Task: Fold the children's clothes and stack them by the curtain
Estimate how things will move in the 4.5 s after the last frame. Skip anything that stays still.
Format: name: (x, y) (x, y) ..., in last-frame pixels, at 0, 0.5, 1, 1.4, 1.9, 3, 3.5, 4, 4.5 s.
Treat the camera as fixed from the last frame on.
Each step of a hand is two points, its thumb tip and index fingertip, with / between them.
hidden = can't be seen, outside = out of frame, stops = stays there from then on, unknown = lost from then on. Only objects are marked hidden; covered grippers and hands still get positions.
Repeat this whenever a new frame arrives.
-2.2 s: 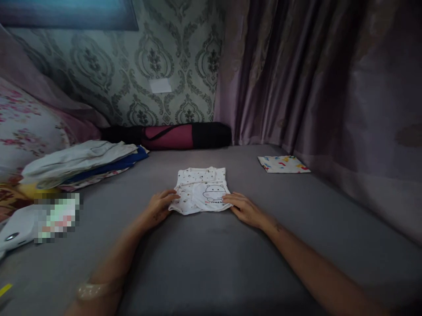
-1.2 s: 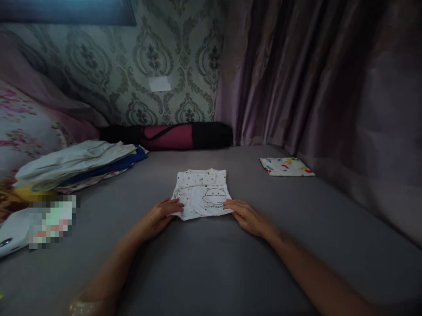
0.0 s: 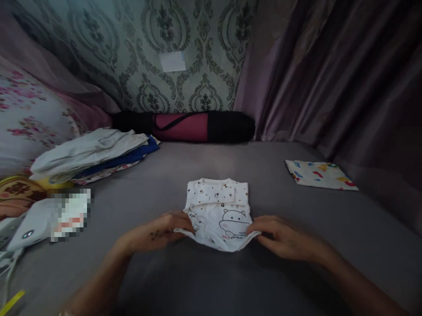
white patterned baby shirt: (217, 214) (217, 195) stops
left hand: (188, 233)/(199, 235) (200, 181)/(199, 178) (193, 186)/(189, 188) (194, 183)/(193, 187) (193, 182)/(191, 186) (191, 180)/(187, 184) (213, 192)/(213, 184) (213, 193)/(210, 183) (208, 193)/(210, 184)
right hand: (260, 237)/(246, 235) (243, 186)/(240, 185) (244, 185)/(247, 195) (244, 185)/(242, 191) (245, 185)/(246, 185) (246, 182)/(248, 186) (217, 192)/(215, 184) (217, 195)/(217, 184) (228, 195)/(226, 184)

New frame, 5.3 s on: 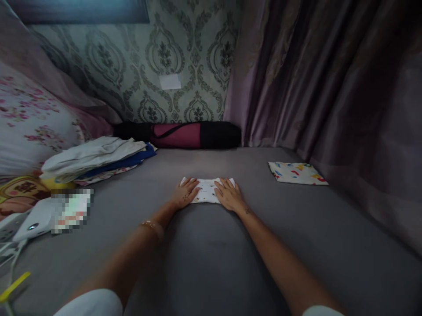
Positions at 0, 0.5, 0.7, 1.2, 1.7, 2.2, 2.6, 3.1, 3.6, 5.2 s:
left hand: (197, 189)/(199, 182) (198, 189)/(199, 182) (198, 189)/(198, 182) (198, 189)/(198, 182) (197, 187)/(198, 181) (207, 182)/(209, 183) (223, 198)/(226, 192) (222, 198)/(223, 190) (205, 187)/(207, 185) (190, 180)/(185, 186)

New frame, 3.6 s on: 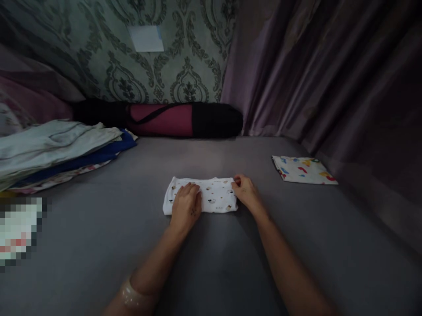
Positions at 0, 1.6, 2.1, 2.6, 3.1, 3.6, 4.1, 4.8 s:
left hand: (199, 194)/(203, 189) (180, 184)/(175, 190) (180, 185)/(177, 188) (179, 194)/(176, 203) (194, 198)/(200, 189) (199, 200)/(195, 188) (198, 199)/(194, 188) (202, 200)/(200, 189)
right hand: (233, 183)/(232, 180) (229, 190)/(231, 190) (233, 189)/(226, 181) (235, 197)/(231, 191) (207, 198)/(202, 191) (202, 203)/(198, 191) (203, 202)/(202, 189) (204, 204)/(204, 189)

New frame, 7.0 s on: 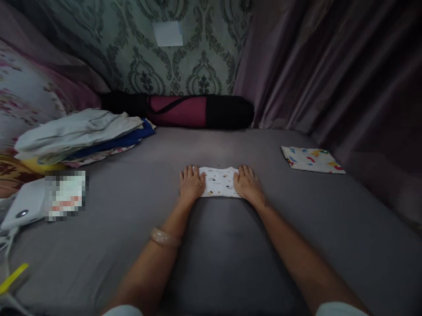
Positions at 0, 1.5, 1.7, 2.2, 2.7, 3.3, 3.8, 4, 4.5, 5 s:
left hand: (203, 174)/(197, 167) (185, 177)/(190, 176) (186, 178)/(188, 179) (190, 180)/(190, 182) (192, 182)/(190, 183) (198, 177)/(194, 178) (197, 171)/(192, 170) (191, 173)/(188, 169) (187, 177)/(186, 175) (211, 179)/(215, 174)
right hand: (236, 173)/(239, 167) (198, 180)/(195, 171) (237, 169)/(233, 163) (255, 177)/(253, 180) (250, 181)/(251, 185) (247, 181)/(250, 169) (250, 182)/(243, 176) (251, 185)/(244, 179) (249, 187)/(244, 182) (248, 186)/(243, 182)

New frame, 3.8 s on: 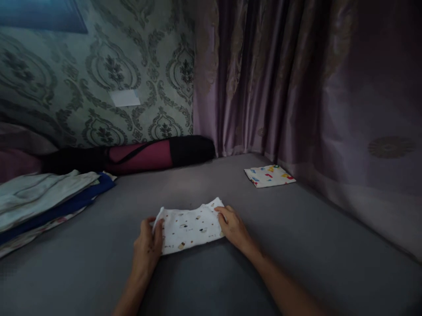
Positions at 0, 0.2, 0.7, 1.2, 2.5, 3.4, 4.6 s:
white patterned baby shirt: (189, 227) (190, 228) (190, 230) (192, 228) (175, 230) (172, 231) (171, 234)
left hand: (163, 221)/(158, 220) (156, 225)/(154, 219) (153, 230)/(154, 228) (179, 225)/(185, 217) (194, 236)/(193, 216) (151, 222)/(155, 229) (145, 232)/(147, 223)
right hand: (221, 214)/(214, 209) (223, 217)/(216, 212) (223, 219)/(217, 216) (221, 219)/(216, 216) (172, 219)/(169, 211) (155, 230)/(158, 215) (160, 234)/(164, 217)

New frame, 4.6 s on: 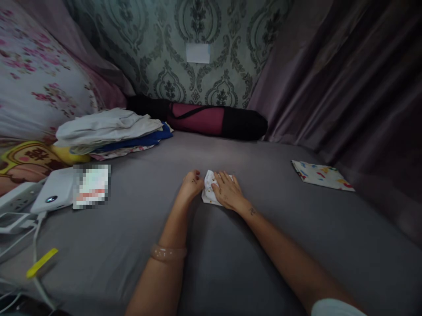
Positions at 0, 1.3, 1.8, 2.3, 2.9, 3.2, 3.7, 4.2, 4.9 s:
white patterned baby shirt: (220, 189) (220, 188) (224, 189) (220, 181) (239, 178) (234, 184) (239, 186) stops
left hand: (200, 179)/(201, 174) (208, 179)/(206, 186) (220, 183)/(214, 189) (219, 170)/(212, 173) (248, 177)/(246, 177) (218, 168)/(214, 172) (232, 186)/(225, 179) (221, 178)/(216, 175) (214, 179)/(213, 176)
right hand: (213, 185)/(215, 174) (219, 233)/(204, 240) unknown

